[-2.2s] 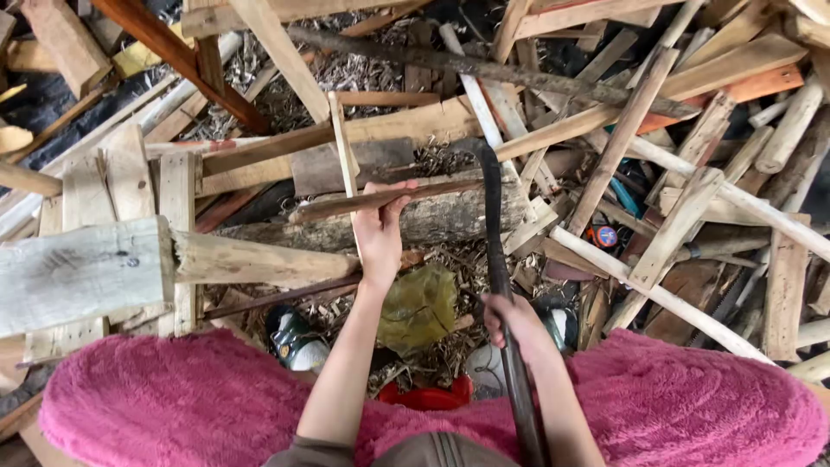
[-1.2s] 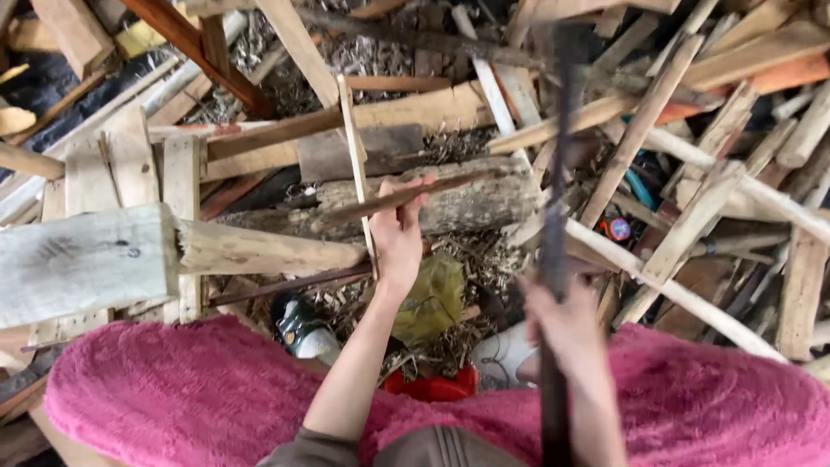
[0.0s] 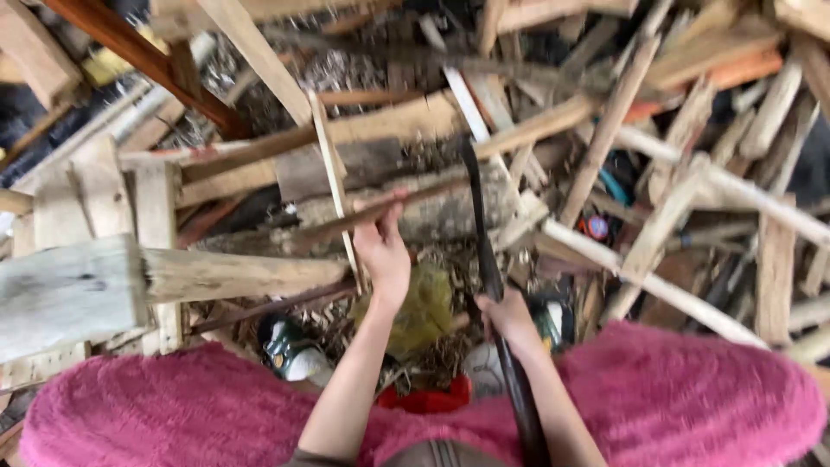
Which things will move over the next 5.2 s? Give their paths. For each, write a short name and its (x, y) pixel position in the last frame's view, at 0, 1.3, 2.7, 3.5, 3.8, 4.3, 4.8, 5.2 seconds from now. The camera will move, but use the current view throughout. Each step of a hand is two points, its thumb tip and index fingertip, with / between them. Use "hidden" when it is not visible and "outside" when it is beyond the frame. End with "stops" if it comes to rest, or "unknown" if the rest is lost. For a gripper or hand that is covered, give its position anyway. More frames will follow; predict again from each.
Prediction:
long-handled billhook machete: (493, 285) (577, 253) (495, 295) (497, 293) (573, 240) (491, 292) (515, 285) (501, 290)
left hand: (395, 200)/(400, 192) (391, 205)/(395, 191) (386, 197)/(385, 190) (388, 198)/(384, 193) (384, 210)/(376, 198) (381, 197)/(380, 191) (403, 197)/(396, 182) (408, 197)/(406, 191)
right hand: (481, 298)/(483, 310) (539, 287)/(549, 263) (476, 300)/(483, 323) (484, 297)/(488, 320) (536, 271)/(547, 285) (474, 291)/(482, 310) (499, 291)/(501, 306) (488, 298)/(488, 308)

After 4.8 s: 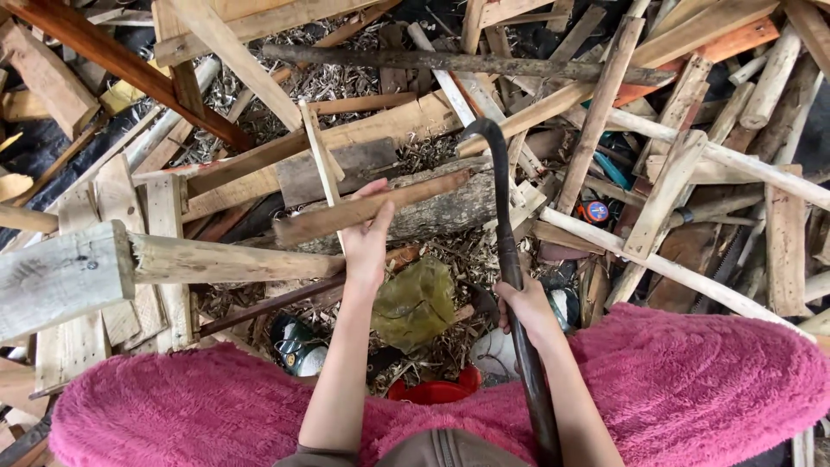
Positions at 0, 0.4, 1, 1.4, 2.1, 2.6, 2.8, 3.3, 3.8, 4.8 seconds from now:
long-handled billhook machete: (512, 279) (501, 285) (530, 253) (486, 288) (603, 242) (494, 295) (504, 292) (519, 265) (485, 283) (510, 277)
right hand: (498, 285)/(500, 300) (488, 294)/(489, 303) (499, 294)/(508, 288) (478, 301)/(489, 299) (536, 324)/(552, 315) (484, 312)/(490, 314) (491, 302)/(513, 299) (494, 282)/(499, 272) (475, 291)/(484, 284) (493, 283)/(494, 280)

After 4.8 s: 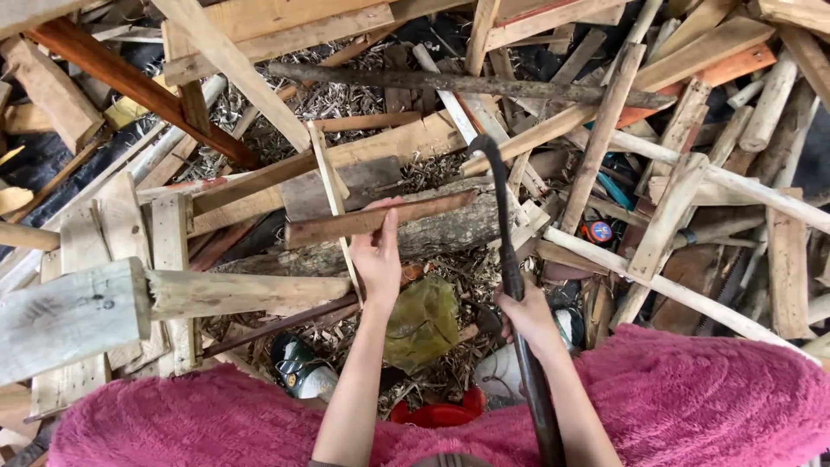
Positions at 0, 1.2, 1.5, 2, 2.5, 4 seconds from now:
long-handled billhook machete: (515, 292) (491, 303) (526, 255) (484, 301) (496, 280) (508, 296)
reddish-brown wooden slat: (381, 218) (359, 222) (363, 220) (358, 227) (365, 217) (381, 227)
left hand: (395, 214)/(394, 206) (374, 214)/(375, 207) (378, 213)/(381, 206) (375, 218)/(374, 211) (381, 213)/(380, 205) (398, 218)/(392, 210)
right hand: (498, 299)/(499, 295) (478, 307)/(487, 300) (505, 290)/(514, 277) (472, 308)/(472, 310) (482, 292)/(500, 271) (488, 295)/(492, 293)

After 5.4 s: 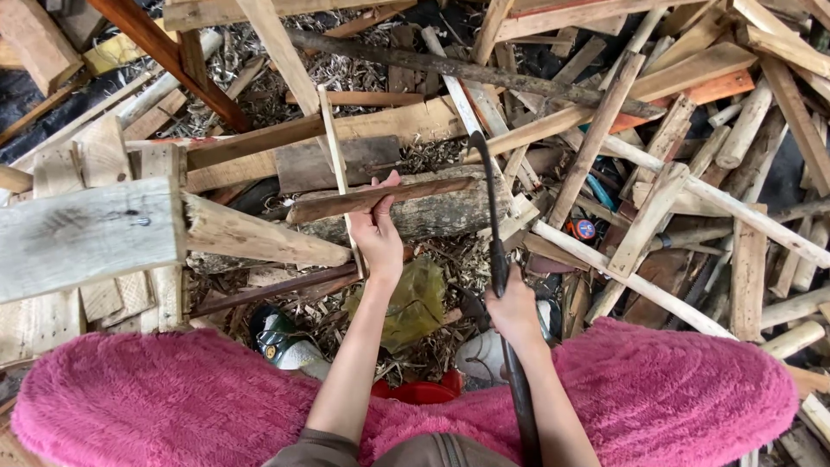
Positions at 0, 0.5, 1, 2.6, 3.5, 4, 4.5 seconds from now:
long-handled billhook machete: (501, 285) (486, 285) (544, 222) (541, 218) (473, 284) (496, 280) (502, 285)
reddish-brown wooden slat: (381, 197) (375, 196) (370, 193) (370, 202) (390, 209) (405, 211) (411, 213)
left hand: (388, 190)/(394, 186) (381, 189)/(386, 189) (382, 187)/(378, 186) (381, 193)/(383, 191) (410, 197)/(412, 194) (413, 198)/(406, 191) (371, 195)/(395, 177)
right hand: (487, 289)/(498, 279) (472, 286)/(489, 265) (523, 232)/(537, 213) (511, 237)/(513, 234) (459, 266)/(458, 270) (480, 268)/(483, 275) (481, 264)/(506, 252)

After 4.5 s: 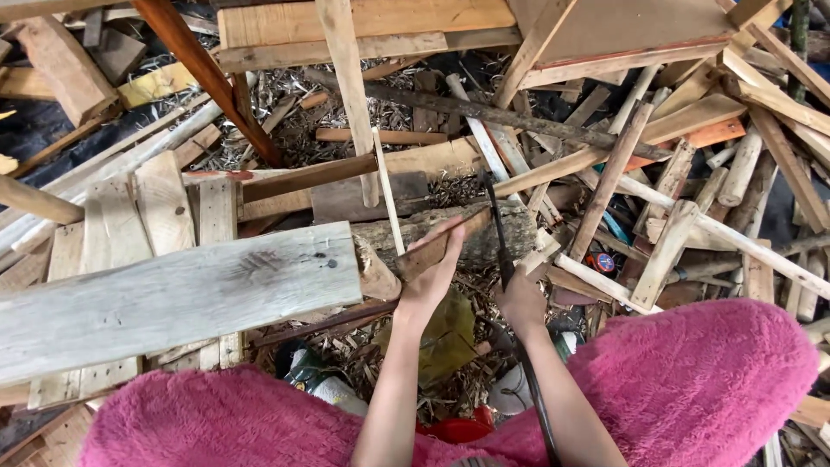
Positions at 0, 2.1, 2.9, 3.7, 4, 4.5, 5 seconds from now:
long-handled billhook machete: (516, 309) (506, 315) (500, 314) (496, 311) (501, 307) (495, 308) (489, 309)
reddish-brown wooden slat: (445, 241) (417, 236) (404, 229) (387, 227) (396, 230) (384, 229) (397, 229)
left hand: (406, 224)/(430, 206) (439, 226)/(430, 220) (417, 222)/(412, 216) (394, 229)/(399, 223) (383, 238)/(389, 231) (389, 220)/(384, 221) (386, 209)/(400, 212)
right hand: (496, 289)/(517, 277) (496, 289)/(504, 260) (493, 322)/(499, 298) (481, 314)/(500, 287) (490, 310)/(491, 313) (487, 320)/(492, 312) (482, 323)/(487, 312)

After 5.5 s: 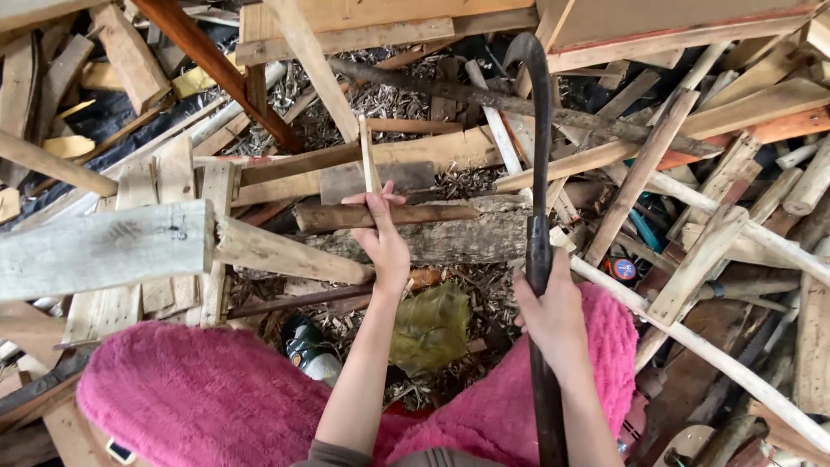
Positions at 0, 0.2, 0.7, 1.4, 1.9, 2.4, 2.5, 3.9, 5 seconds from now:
long-handled billhook machete: (539, 253) (489, 308) (546, 243) (507, 285) (495, 306) (520, 250) (540, 233) (495, 290) (497, 292)
reddish-brown wooden slat: (385, 215) (385, 217) (395, 216) (397, 213) (388, 204) (392, 211) (391, 207) (475, 234) (396, 203)
left hand: (373, 192)/(383, 196) (378, 191)/(390, 184) (387, 193)/(398, 196) (391, 188)/(400, 191) (389, 185)/(398, 189) (389, 185)/(408, 194) (390, 184)/(409, 193) (473, 244)/(475, 253) (404, 178)/(395, 173)
right hand: (514, 277)/(529, 269) (478, 306)/(491, 291) (520, 273)/(535, 262) (494, 294)/(498, 289) (482, 296)/(497, 283) (499, 273)/(512, 276) (517, 267)/(532, 264) (486, 270)/(477, 277) (482, 278)/(485, 276)

